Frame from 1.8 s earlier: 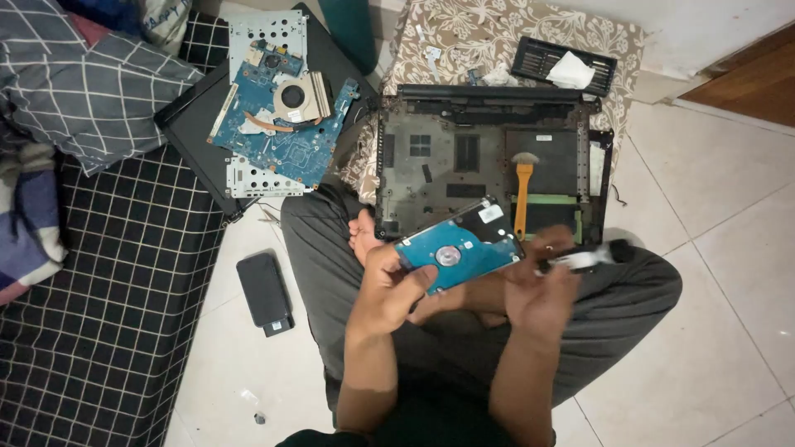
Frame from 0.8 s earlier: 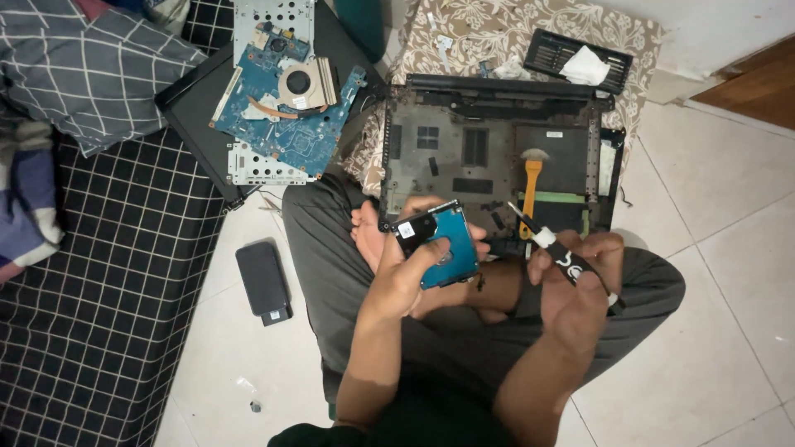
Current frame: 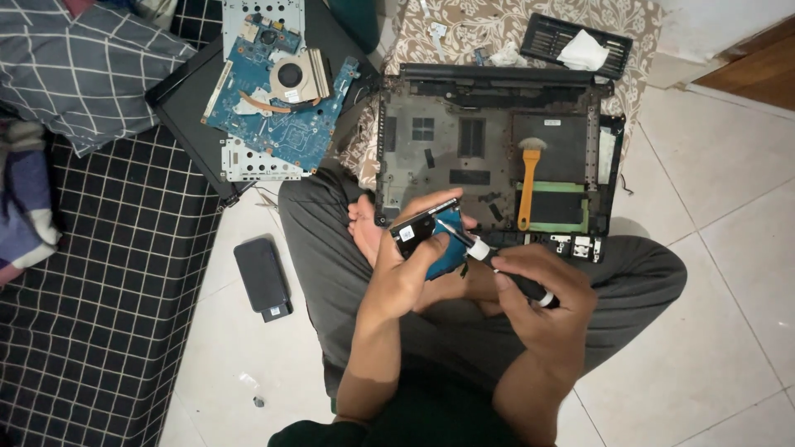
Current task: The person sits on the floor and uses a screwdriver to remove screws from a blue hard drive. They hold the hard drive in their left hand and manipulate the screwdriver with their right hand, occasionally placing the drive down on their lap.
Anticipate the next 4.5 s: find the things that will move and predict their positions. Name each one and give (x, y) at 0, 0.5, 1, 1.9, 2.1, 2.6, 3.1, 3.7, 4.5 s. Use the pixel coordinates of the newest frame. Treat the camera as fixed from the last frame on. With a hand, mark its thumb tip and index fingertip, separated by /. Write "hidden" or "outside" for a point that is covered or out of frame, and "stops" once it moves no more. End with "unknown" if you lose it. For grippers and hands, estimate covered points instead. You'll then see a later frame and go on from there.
blue hard drive: (432, 241) (430, 238) (427, 226) (428, 212) (433, 223) (429, 212) (426, 209) (444, 207) (447, 189)
black and white screwdriver: (502, 264) (499, 266) (491, 272) (477, 232) (495, 244) (483, 223) (483, 222) (496, 205) (497, 133)
left hand: (447, 239)/(459, 191) (443, 236)/(455, 190) (434, 231)/(449, 189) (435, 214)/(448, 175) (443, 226)/(457, 186) (434, 217)/(448, 179) (436, 215)/(448, 179) (441, 197)/(444, 194) (443, 173)/(448, 152)
right hand: (496, 269)/(491, 261) (495, 266)/(493, 258) (491, 281)/(486, 256) (483, 252)/(475, 214) (485, 256)/(482, 221) (478, 237)/(474, 217) (469, 229)/(476, 214) (488, 206)/(487, 202) (451, 129)/(501, 119)

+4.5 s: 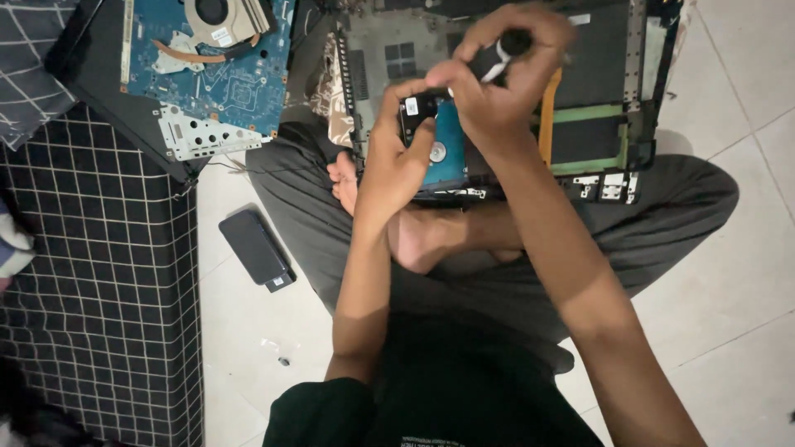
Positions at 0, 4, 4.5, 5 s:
black and white screwdriver: (492, 62) (470, 54) (469, 57) (474, 51)
right hand: (426, 62)/(496, 39) (511, 40)/(511, 7) (492, 20)/outside (508, 12)/outside

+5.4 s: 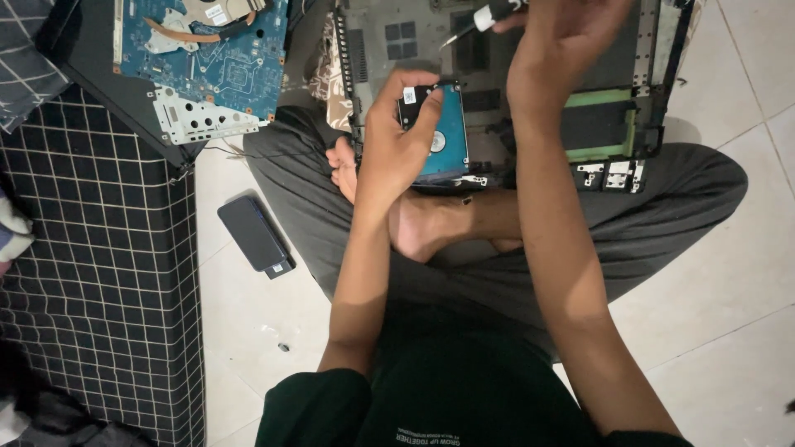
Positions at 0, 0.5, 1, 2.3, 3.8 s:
blue hard drive: (435, 130) (444, 136) (440, 148) stops
black and white screwdriver: (492, 14) (487, 12) (483, 11) outside (633, 99)
left hand: (436, 92)/(439, 84) (444, 108)/(438, 94) (463, 166)/(469, 130) (451, 129)/(460, 101) (528, 34)/(537, 34)
right hand: outside outside outside outside (590, 87)/(614, 78)

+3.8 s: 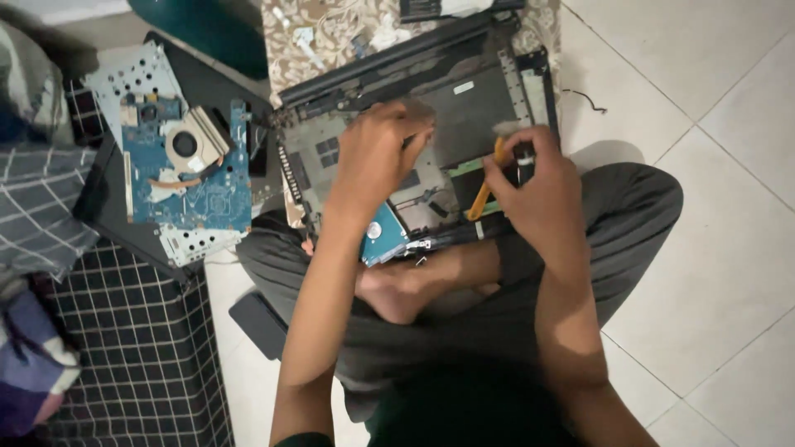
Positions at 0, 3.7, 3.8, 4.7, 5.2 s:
blue hard drive: (383, 233) (364, 238) (365, 245) (352, 265) (353, 267)
black and white screwdriver: (524, 159) (761, 246) (558, 214) (432, 260) (433, 259)
orange-handled brush: (491, 174) (361, 248) stops
left hand: (426, 132)/(434, 129) (369, 239)/(347, 218) (368, 241)/(355, 228) (358, 249)/(354, 219) (355, 252)/(351, 222)
right hand: (487, 157)/(505, 146) (752, 278)/(726, 288) (666, 217)/(576, 197) (431, 258)/(433, 254) (431, 255)/(435, 254)

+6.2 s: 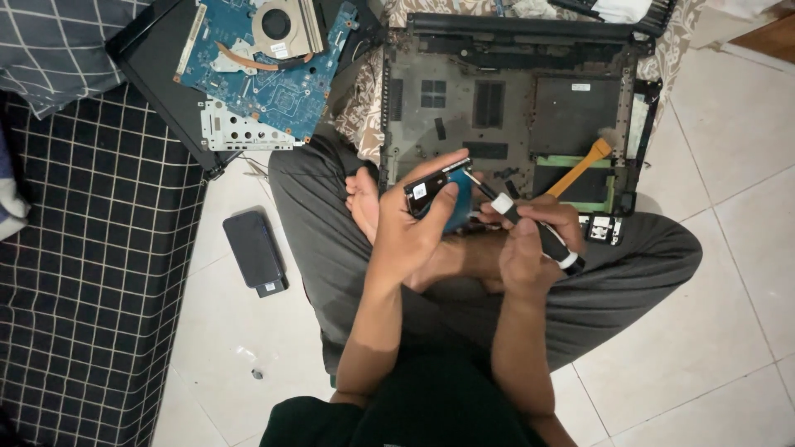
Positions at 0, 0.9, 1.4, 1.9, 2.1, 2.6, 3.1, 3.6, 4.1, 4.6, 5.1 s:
blue hard drive: (441, 197) (454, 183) (447, 177) (443, 184) (459, 178) (453, 176) (450, 177) stops
black and white screwdriver: (523, 221) (528, 190) (523, 182) (537, 182) (531, 159) (510, 115) (495, 111) (510, 112) stops
left hand: (456, 186)/(467, 155) (462, 176)/(477, 145) (456, 174)/(469, 145) (457, 161)/(471, 139) (451, 146)/(459, 140) (446, 142)/(445, 120) (470, 179)/(458, 135) (477, 189)/(459, 139) stops
right hand: (526, 214)/(524, 214) (543, 179)/(517, 181) (527, 178)/(510, 174) (521, 197)/(517, 162) (526, 152)/(532, 134) (484, 126)/(548, 93) (486, 118)/(520, 83) (527, 106)/(541, 78) (522, 113)/(538, 83) stops

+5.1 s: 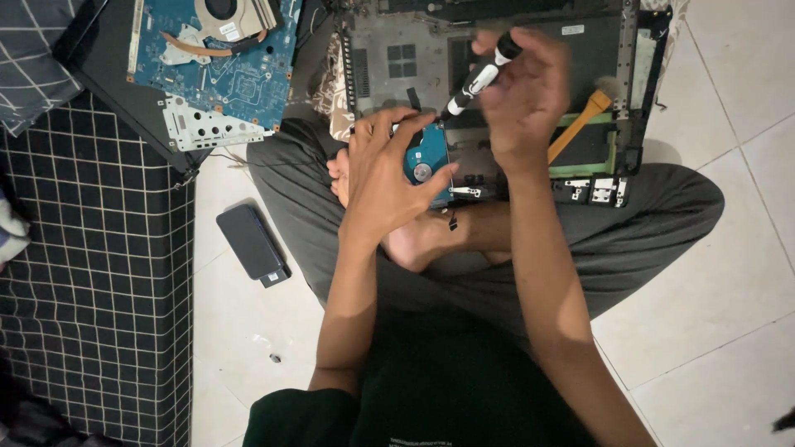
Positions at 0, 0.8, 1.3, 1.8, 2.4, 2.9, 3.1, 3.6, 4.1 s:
blue hard drive: (424, 161) (424, 163) (424, 163) (425, 163) (424, 164) (430, 162) (435, 157) (446, 135) (440, 150)
black and white screwdriver: (478, 79) (479, 78) (480, 73) (485, 67) (489, 67) (494, 74) (508, 73) (523, 67) (518, 63)
left hand: (454, 165)/(432, 117) (452, 164)/(434, 118) (452, 164)/(434, 118) (432, 161)/(432, 118) (438, 152)/(435, 120) (450, 149)/(439, 117) (471, 163)/(444, 115) (473, 141)/(451, 97) (461, 143)/(444, 103)
right hand: (489, 77)/(513, 38) (479, 77)/(514, 35) (485, 75)/(515, 28) (481, 62)/(525, 15) (489, 59)/(531, 15) (492, 68)/(533, 31) (504, 66)/(550, 32) (525, 61)/(572, 32) (514, 60)/(567, 34)

